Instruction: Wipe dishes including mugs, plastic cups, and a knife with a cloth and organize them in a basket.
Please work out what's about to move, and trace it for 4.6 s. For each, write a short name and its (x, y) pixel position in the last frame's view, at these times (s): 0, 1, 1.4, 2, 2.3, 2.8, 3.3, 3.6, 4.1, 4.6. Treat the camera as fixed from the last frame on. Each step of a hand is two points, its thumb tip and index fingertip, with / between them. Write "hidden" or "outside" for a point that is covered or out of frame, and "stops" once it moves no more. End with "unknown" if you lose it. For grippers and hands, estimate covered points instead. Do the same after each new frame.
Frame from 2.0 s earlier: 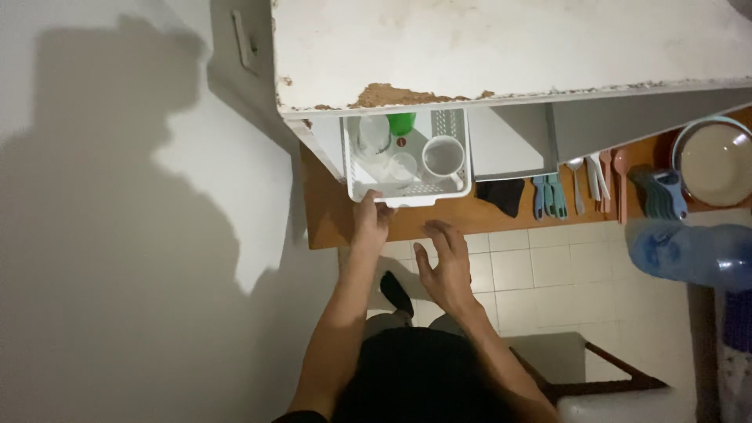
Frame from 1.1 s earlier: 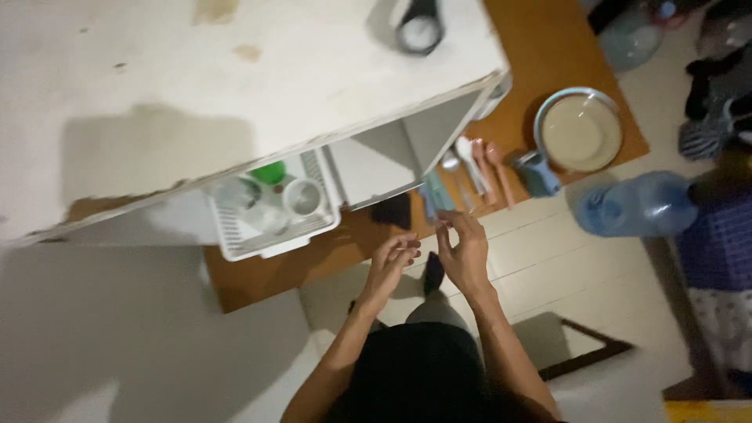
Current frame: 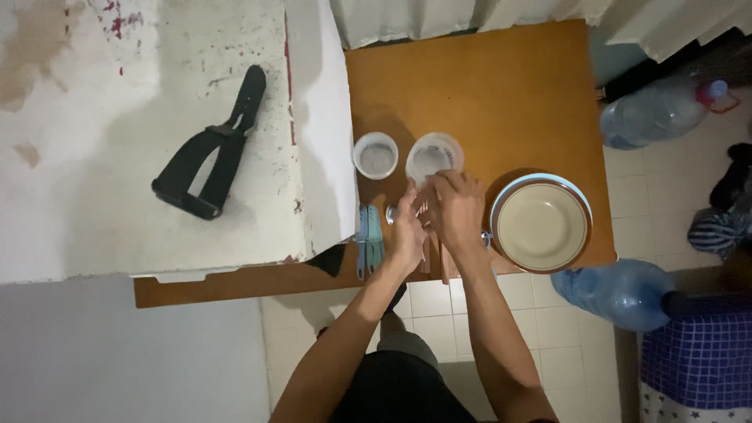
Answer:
clear plastic cup: (434, 161) (230, 309) (211, 324) (243, 334) (237, 346) (216, 344) (175, 330) (168, 363) (154, 374) (205, 378)
dark cloth: (330, 260) (330, 260) (303, 240) (276, 319) (262, 341) (212, 355) (126, 387) (203, 342) (222, 338) (221, 342)
left hand: (410, 193)/(424, 182) (227, 335)/(205, 306) (188, 347)/(178, 311) (198, 372)/(227, 320) (188, 390)/(219, 332) (162, 379)/(192, 335) (105, 364)/(153, 332) (72, 389)/(137, 350) (68, 413)/(107, 367) (150, 384)/(189, 373)
right hand: (432, 193)/(431, 182) (276, 295)/(276, 285) (295, 266)/(291, 244) (247, 368)/(247, 349) (233, 398)/(233, 379) (185, 420)/(164, 381) outside (152, 384)/(154, 365) (164, 381)/(177, 363) (162, 378)/(167, 358)

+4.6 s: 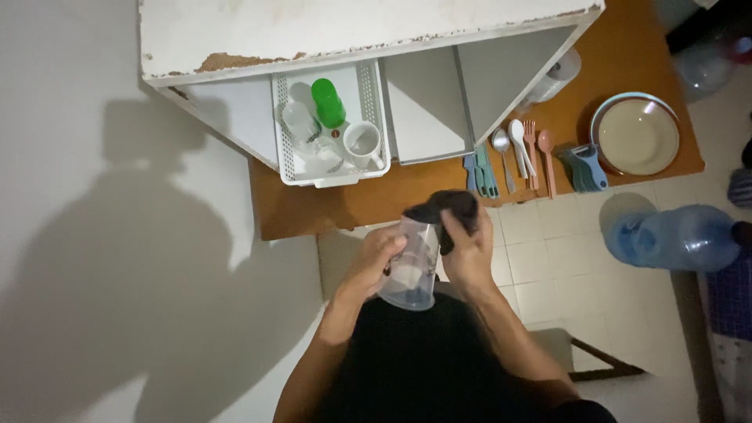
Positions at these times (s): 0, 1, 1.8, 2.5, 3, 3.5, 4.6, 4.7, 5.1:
clear plastic cup: (412, 264) (420, 228) (403, 241) (385, 215) (409, 217) (398, 220) (341, 219) (351, 216) (378, 223)
dark cloth: (449, 211) (443, 204) (418, 201) (415, 231) (405, 222) (390, 216) (384, 237) (365, 221) (396, 213)
left hand: (405, 240)/(420, 243) (395, 209)/(400, 205) (409, 230)/(407, 212) (360, 205)/(375, 193) (386, 209)/(389, 184) (373, 205)/(385, 187) (344, 208)/(329, 190) (356, 221)/(358, 202) (365, 207)/(376, 197)
right hand: (443, 214)/(443, 198) (456, 219)/(429, 208) (426, 232)/(421, 199) (419, 254)/(411, 237) (421, 245)/(413, 215) (400, 250)/(398, 213) (389, 265)/(391, 237) (365, 246)/(371, 219) (389, 224)/(395, 201)

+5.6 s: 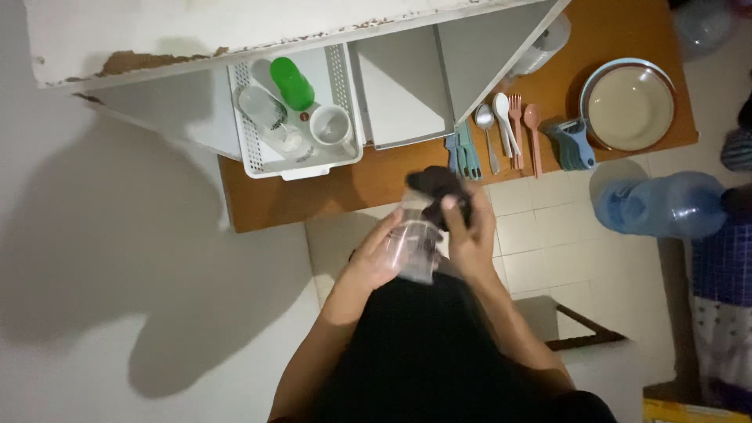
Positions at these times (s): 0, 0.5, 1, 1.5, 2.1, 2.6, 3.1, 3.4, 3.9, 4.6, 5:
white plastic basket: (294, 113) (294, 113) (294, 113) (294, 113) (328, 127) (329, 138) (321, 137) (319, 138) (315, 131) (329, 139) (329, 139)
clear plastic cup: (414, 241) (433, 216) (408, 241) (385, 220) (338, 154) (314, 145) (316, 154) (311, 143) stops
dark cloth: (439, 193) (459, 193) (426, 167) (435, 167) stops
left hand: (399, 214)/(435, 213) (432, 197)/(436, 192) (419, 226)/(404, 218) (375, 213)/(360, 190) (294, 160)/(306, 160) (306, 176)/(306, 177) (299, 180)/(300, 180) (296, 175)/(301, 174) (291, 159)/(294, 158) (404, 179)/(409, 174) (491, 166)/(491, 164)
right hand: (448, 200)/(443, 189) (467, 205)/(451, 183) (427, 168)/(431, 144) (398, 194)/(395, 177) (302, 164)/(331, 117) (274, 151)/(293, 111) (286, 162)/(295, 123) (294, 176)/(302, 141) (314, 186)/(318, 154) (434, 173)/(443, 149) (521, 159)/(525, 147)

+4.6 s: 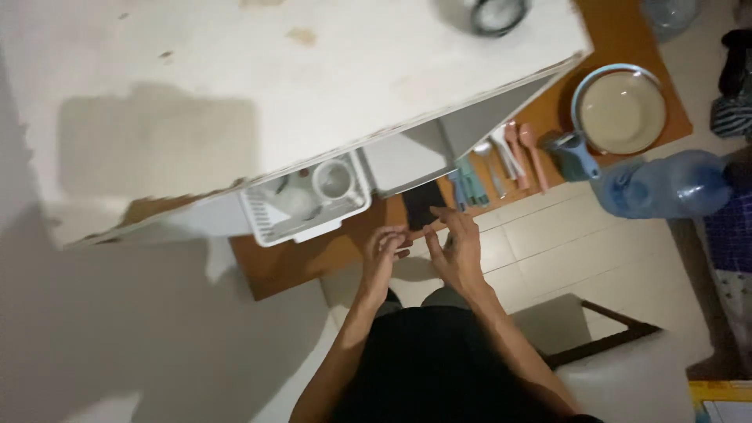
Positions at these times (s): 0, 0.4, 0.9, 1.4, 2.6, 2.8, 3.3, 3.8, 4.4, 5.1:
dark cloth: (423, 204) (423, 204) (423, 204) (423, 204) (423, 204) (423, 204) (423, 204) (422, 209) (407, 254) (410, 231)
teal knife: (471, 180) (471, 180) (471, 180) (471, 180) (486, 168) (498, 170) (470, 227) (408, 256) (405, 256) (378, 306)
left hand: (399, 237)/(403, 229) (482, 204)/(482, 200) (480, 197)/(475, 193) (481, 198)/(477, 195) (481, 199)/(478, 195) (485, 198)/(476, 192) (471, 228)/(470, 222) (408, 255)/(410, 254) (409, 272)/(406, 265) (372, 312)/(378, 307)
right hand: (428, 233)/(433, 209) (511, 197)/(513, 184) (486, 187)/(493, 174) (484, 181)/(491, 162) (485, 179)/(492, 176) (500, 191)/(505, 191) (481, 247)/(479, 242) (421, 224)/(421, 199) (416, 265)/(410, 258) (412, 245)/(416, 233)

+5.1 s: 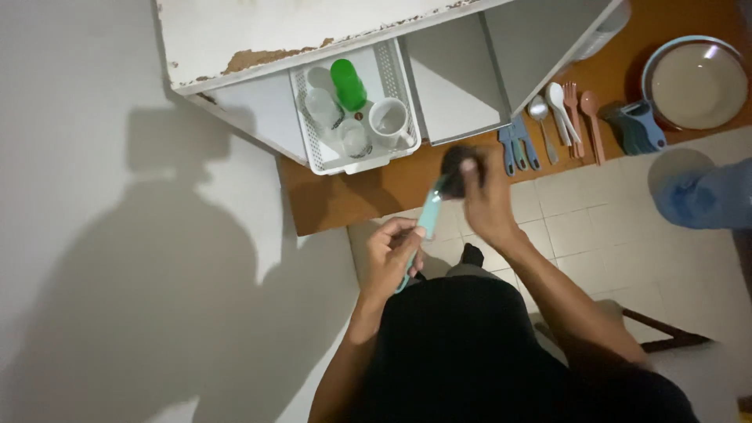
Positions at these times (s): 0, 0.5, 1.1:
dark cloth: (458, 172) (440, 184) (465, 164)
teal knife: (424, 229) (439, 211) (468, 183)
left hand: (420, 229)/(424, 229) (441, 218)/(442, 217) (462, 218)/(467, 217)
right hand: (467, 163)/(471, 154) (453, 175)/(445, 175) (490, 154)/(477, 158)

